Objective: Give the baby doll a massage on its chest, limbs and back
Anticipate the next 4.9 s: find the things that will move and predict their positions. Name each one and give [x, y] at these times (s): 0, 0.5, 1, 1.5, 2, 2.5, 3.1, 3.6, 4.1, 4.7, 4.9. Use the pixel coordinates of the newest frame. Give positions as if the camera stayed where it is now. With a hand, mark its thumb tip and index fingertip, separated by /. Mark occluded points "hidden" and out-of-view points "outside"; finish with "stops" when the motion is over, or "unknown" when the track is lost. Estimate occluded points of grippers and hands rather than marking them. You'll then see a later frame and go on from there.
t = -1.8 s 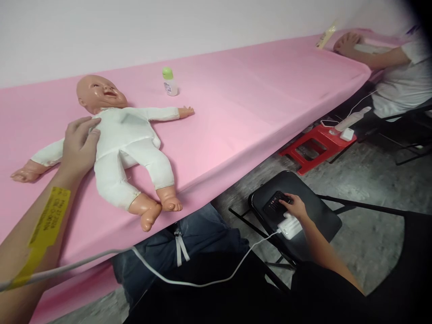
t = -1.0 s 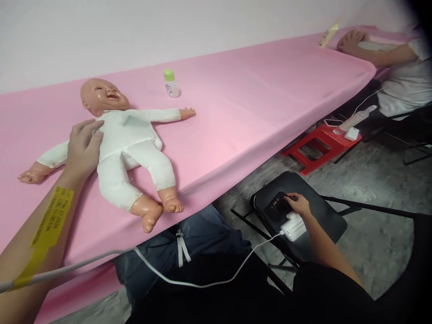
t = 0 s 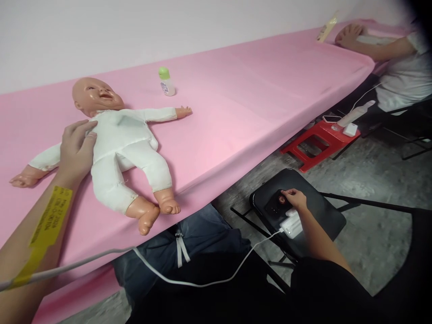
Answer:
right hand: [282, 191]/[286, 195] [289, 194]/[290, 196] [291, 196]/[289, 196] [291, 196]/[290, 195] [288, 198]/[290, 196] stops

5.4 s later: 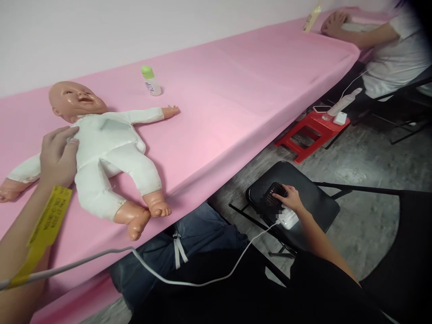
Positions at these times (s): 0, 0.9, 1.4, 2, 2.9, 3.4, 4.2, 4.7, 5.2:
left hand: [79, 140]/[83, 136] [75, 141]/[76, 130] stops
right hand: [273, 193]/[279, 186] [271, 193]/[279, 186] [268, 197]/[279, 184] [275, 192]/[278, 186] [275, 204]/[277, 183] [275, 199]/[279, 182] [276, 198]/[278, 184] [275, 204]/[278, 184] [274, 204]/[278, 184]

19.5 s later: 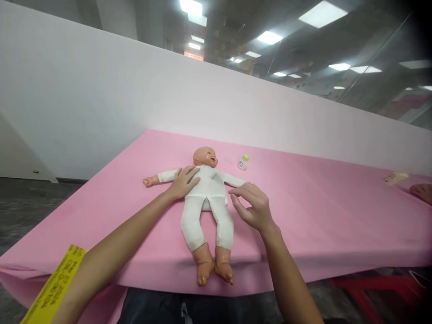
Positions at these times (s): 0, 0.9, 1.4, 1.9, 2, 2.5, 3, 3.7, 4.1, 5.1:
left hand: [199, 177]/[202, 168] [205, 177]/[207, 167] [200, 176]/[202, 168] [198, 177]/[200, 169] [197, 177]/[200, 168] [200, 188]/[204, 173] [201, 190]/[205, 174] [199, 183]/[202, 170] [199, 186]/[204, 172] [184, 177]/[184, 175]
right hand: [236, 195]/[231, 195] outside outside [307, 192]/[303, 187] [266, 180]/[262, 175] [207, 188]/[205, 171] [211, 186]/[210, 171] [211, 187]/[211, 170] [208, 190]/[205, 173] [224, 178]/[225, 169]

